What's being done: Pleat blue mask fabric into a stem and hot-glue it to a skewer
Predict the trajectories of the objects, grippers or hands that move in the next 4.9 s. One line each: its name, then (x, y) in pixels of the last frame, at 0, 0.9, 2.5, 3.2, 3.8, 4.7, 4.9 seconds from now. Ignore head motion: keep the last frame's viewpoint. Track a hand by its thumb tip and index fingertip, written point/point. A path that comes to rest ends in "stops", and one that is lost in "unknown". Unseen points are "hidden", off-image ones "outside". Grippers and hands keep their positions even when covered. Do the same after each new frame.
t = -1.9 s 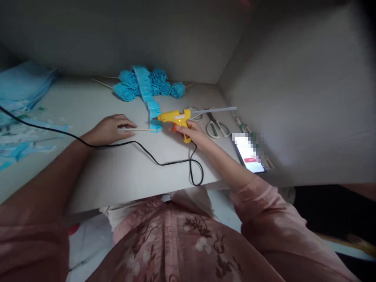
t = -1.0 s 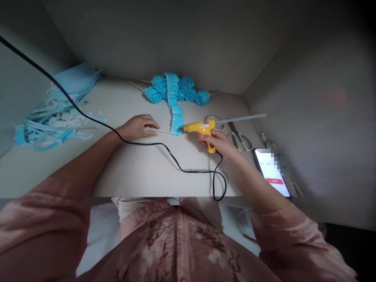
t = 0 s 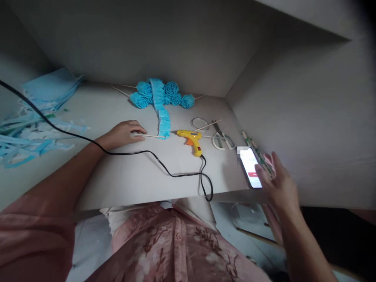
yellow hot glue gun: (192, 139) (192, 139) (192, 139) (192, 139) (192, 139) (227, 106) (201, 125)
right hand: (254, 165)/(265, 151) (247, 179)/(268, 169) unknown

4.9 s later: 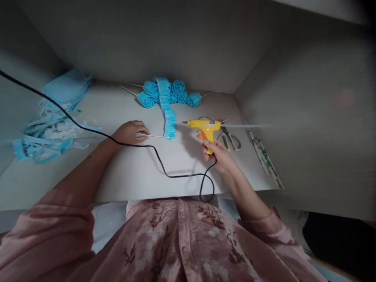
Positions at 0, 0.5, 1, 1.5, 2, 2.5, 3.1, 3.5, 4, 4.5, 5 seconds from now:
yellow hot glue gun: (206, 128) (200, 121) (197, 129) (196, 130) (196, 130) (201, 124) stops
wooden skewer: (154, 136) (155, 135) (155, 136) (155, 135) (156, 136) (159, 130) (164, 128) (156, 137) (156, 138) (156, 135) (154, 131)
pleated blue fabric strip: (167, 110) (167, 110) (168, 111) (167, 111) (167, 111) (172, 111) (179, 113) (171, 111) (169, 111) (169, 110) (168, 107)
left hand: (147, 136)/(148, 136) (146, 133)/(146, 135) (147, 133)/(147, 136) (148, 132)/(148, 134) (148, 132)/(148, 135) (155, 127)/(150, 130) (163, 125)/(157, 131) (150, 136)/(151, 134) (149, 139)/(151, 136) (148, 132)/(148, 134) (148, 129)/(148, 132)
right hand: (202, 140)/(202, 144) (196, 135)/(193, 128) (196, 134)/(192, 137) (195, 135)/(191, 139) (194, 135)/(191, 139) (200, 129)/(194, 131) (203, 123)/(196, 126) (201, 125)/(196, 127) stops

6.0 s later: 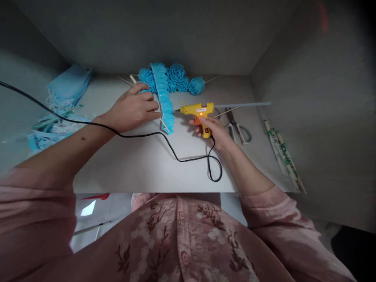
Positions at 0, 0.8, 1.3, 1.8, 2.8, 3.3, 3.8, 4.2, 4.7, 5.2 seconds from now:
yellow hot glue gun: (200, 112) (202, 111) (202, 111) (202, 112) (204, 111) (204, 111) (207, 109) (244, 95) (243, 132) (241, 114)
wooden skewer: (159, 116) (173, 96) (158, 128) (156, 134) (150, 117) (155, 132) stops
pleated blue fabric strip: (164, 99) (163, 86) (162, 101) (162, 102) (160, 93) (162, 102) stops
left hand: (158, 111)/(156, 119) (174, 121)/(164, 129) (150, 124)/(151, 126) (149, 132)/(149, 136) (140, 120)/(142, 120) (149, 129)/(149, 132) stops
right hand: (199, 116)/(193, 119) (200, 115)/(195, 118) (199, 115)/(195, 118) (198, 116)/(194, 118) (200, 115)/(196, 117) (200, 115)/(196, 116) (202, 114)/(199, 114) (241, 99)/(239, 97) (237, 136)/(237, 135) (238, 121)/(238, 120)

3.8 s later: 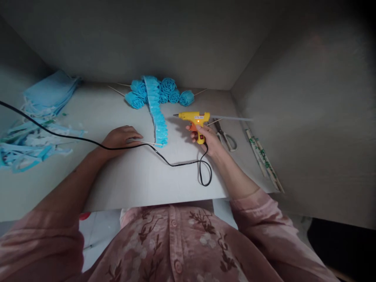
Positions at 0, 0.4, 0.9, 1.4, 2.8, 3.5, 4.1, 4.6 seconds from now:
yellow hot glue gun: (198, 120) (229, 108) (230, 140) (227, 125) (202, 119) (203, 123) stops
right hand: (194, 125)/(191, 124) (227, 112)/(224, 110) (225, 145)/(225, 144) (226, 131)/(225, 130) (204, 122)/(204, 122) unknown

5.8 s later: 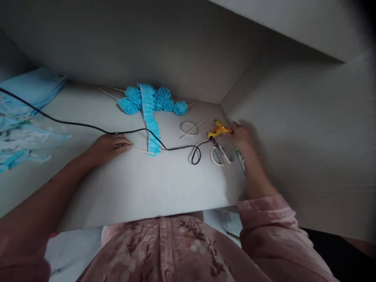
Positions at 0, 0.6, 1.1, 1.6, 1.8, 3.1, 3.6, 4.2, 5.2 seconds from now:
yellow hot glue gun: (220, 129) (197, 130) (205, 130) (192, 129) (198, 125) (199, 132) (202, 132) stops
right hand: (221, 132)/(226, 126) (200, 134)/(207, 125) (208, 135)/(216, 127) (198, 133)/(202, 124) (200, 130)/(205, 120) (230, 139)/(223, 132) (206, 137)/(210, 125) (187, 137)/(186, 132) (196, 121)/(195, 121)

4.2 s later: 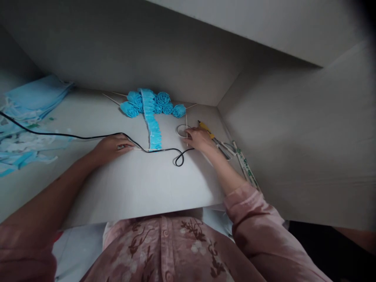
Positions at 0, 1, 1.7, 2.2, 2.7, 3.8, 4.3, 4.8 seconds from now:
right hand: (186, 138)/(185, 133) (194, 123)/(193, 123) (180, 116)/(179, 99) (184, 122)/(178, 102) (180, 122)/(178, 104) (180, 114)/(183, 99) unknown

